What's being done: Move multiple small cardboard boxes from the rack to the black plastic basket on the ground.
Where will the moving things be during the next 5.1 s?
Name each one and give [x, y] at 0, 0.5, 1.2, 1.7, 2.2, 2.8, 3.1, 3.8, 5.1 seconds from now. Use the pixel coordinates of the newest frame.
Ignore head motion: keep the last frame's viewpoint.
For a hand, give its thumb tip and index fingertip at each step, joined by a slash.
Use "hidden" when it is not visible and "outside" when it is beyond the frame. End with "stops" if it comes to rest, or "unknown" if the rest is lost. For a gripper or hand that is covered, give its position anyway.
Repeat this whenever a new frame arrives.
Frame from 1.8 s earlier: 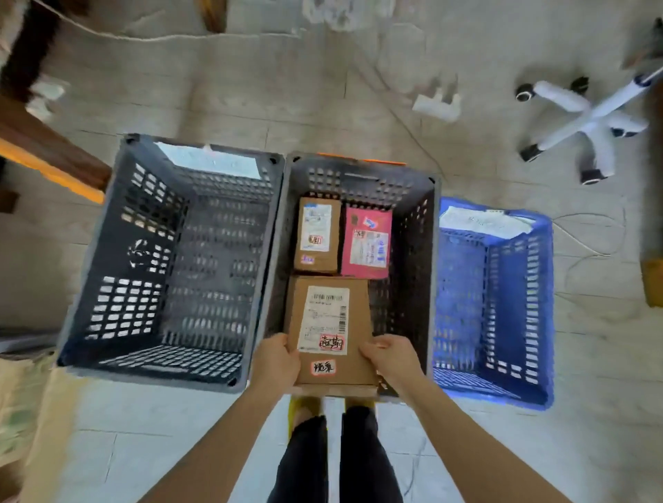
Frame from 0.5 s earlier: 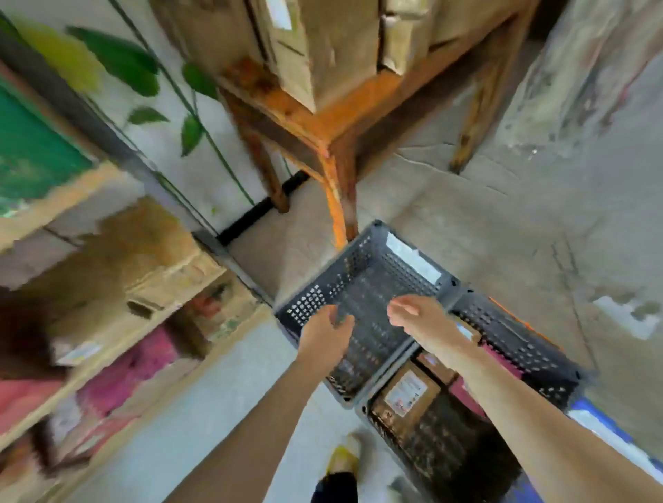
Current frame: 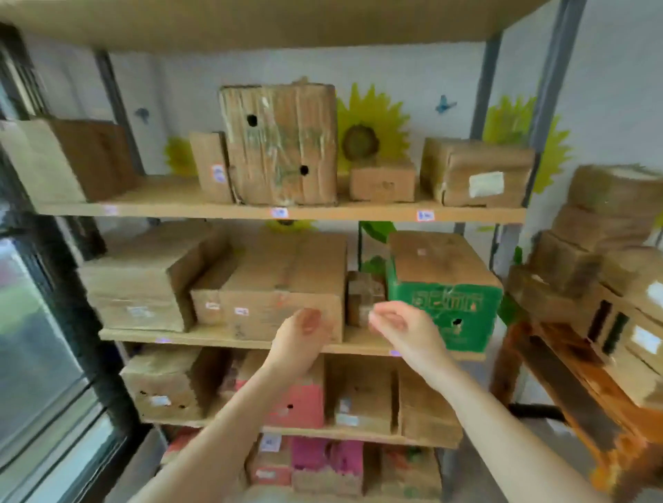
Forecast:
flat brown box with blue-lettered sticker: [204, 166] [204, 166] [201, 164] [139, 149] [126, 159] [223, 228] [409, 354] outside outside
left hand: [333, 318]/[326, 314] [164, 208]/[169, 203] [198, 175]/[205, 174] [144, 139]/[170, 153] [106, 166]/[128, 165] [197, 229]/[202, 236] [359, 328]/[360, 343] outside outside
right hand: [368, 315]/[368, 311] [204, 203]/[214, 199] [184, 129]/[198, 140] [128, 158]/[133, 140] [138, 153]/[151, 148] [227, 243]/[223, 232] [428, 396]/[442, 386] outside outside

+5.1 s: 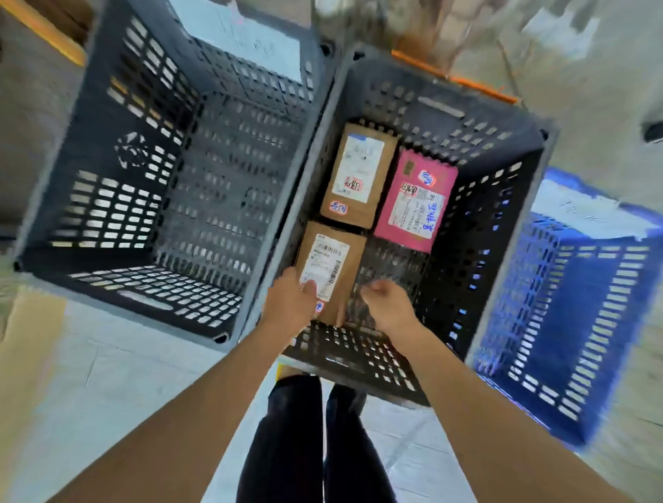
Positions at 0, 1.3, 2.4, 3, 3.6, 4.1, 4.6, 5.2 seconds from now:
flat brown box with blue-lettered sticker: [328, 272] hidden hidden hidden hidden hidden hidden [306, 250]

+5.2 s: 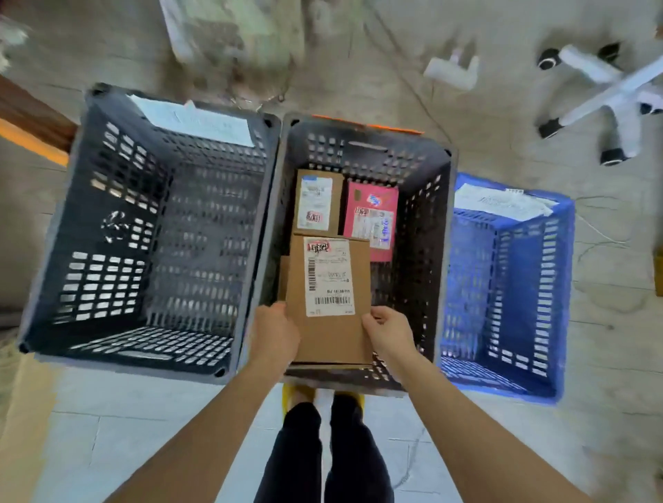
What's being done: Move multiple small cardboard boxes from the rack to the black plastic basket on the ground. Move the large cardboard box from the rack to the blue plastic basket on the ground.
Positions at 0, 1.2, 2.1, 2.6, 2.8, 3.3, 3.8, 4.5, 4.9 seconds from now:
flat brown box with sticker on its edge: [329, 301] [191, 433] hidden hidden hidden hidden hidden hidden hidden
left hand: [282, 312]/[290, 314] outside unknown
right hand: [364, 313]/[357, 313] outside/[41, 242] unknown

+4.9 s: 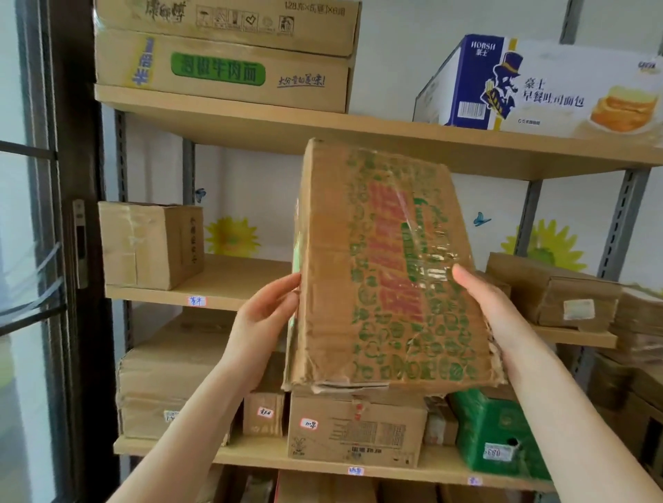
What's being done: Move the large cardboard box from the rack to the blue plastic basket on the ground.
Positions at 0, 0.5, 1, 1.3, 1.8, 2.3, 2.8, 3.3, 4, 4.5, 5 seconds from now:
large brown fruit carton with holes: [392, 272] [365, 289] [382, 299] [382, 272] [366, 257] [351, 253] stops
small brown box with shipping label: [497, 284] [497, 284] [497, 284] [497, 284] [497, 284] [476, 285] [505, 273] [527, 279] outside hidden hidden
left hand: [295, 287]/[303, 273] [297, 288]/[283, 261] [296, 235]/[327, 261] [354, 250]/[339, 237] [344, 236]/[331, 235] [461, 281]/[444, 269] [470, 265]/[458, 260] [533, 296]/[453, 261] outside unknown
right hand: [446, 265]/[429, 270] [448, 314]/[432, 311] [456, 301]/[431, 305] [448, 254]/[422, 263] [419, 246]/[400, 256] [494, 275]/[491, 288] [516, 265]/[501, 282] [537, 288]/[506, 282] outside unknown

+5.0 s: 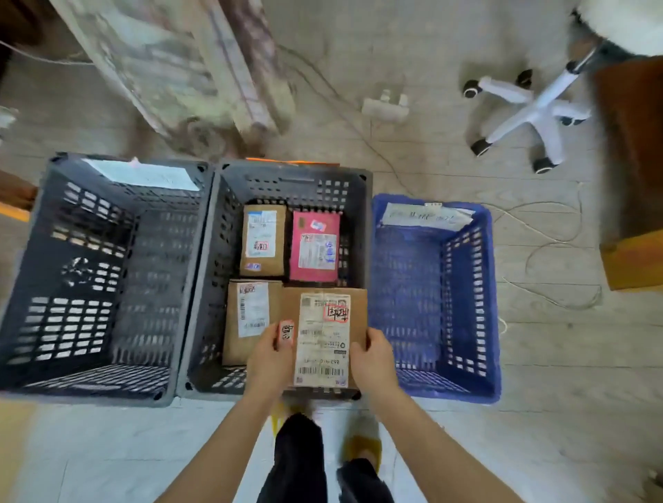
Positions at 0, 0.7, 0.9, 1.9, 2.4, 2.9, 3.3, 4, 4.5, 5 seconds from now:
small brown box with shipping label: [323, 338] [322, 327] [310, 321] hidden hidden hidden hidden hidden [311, 325] [311, 325]
left hand: [286, 335]/[292, 324] [304, 320]/[305, 320] [272, 312]/[276, 312] unknown
right hand: [357, 340]/[355, 332] [333, 326]/[336, 319] [312, 300]/[313, 296] unknown

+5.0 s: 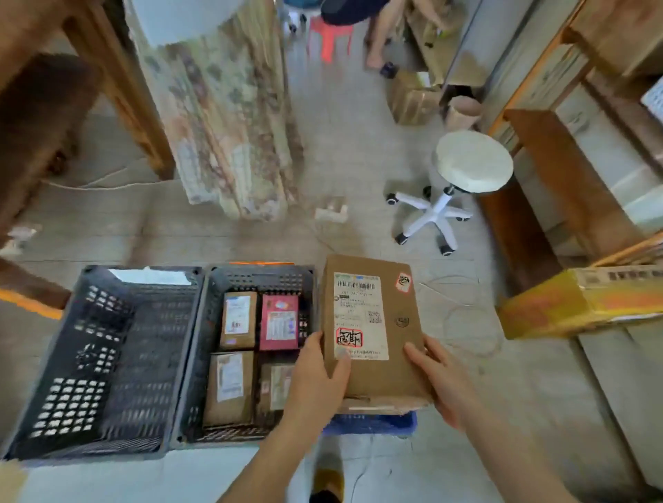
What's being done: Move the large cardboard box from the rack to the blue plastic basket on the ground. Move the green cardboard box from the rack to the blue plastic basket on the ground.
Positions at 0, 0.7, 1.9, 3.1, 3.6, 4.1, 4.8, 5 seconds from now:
long brown box with white labels: [373, 332] [343, 330] hidden hidden hidden hidden hidden hidden
right hand: [401, 344]/[398, 333] [357, 337]/[359, 335] unknown

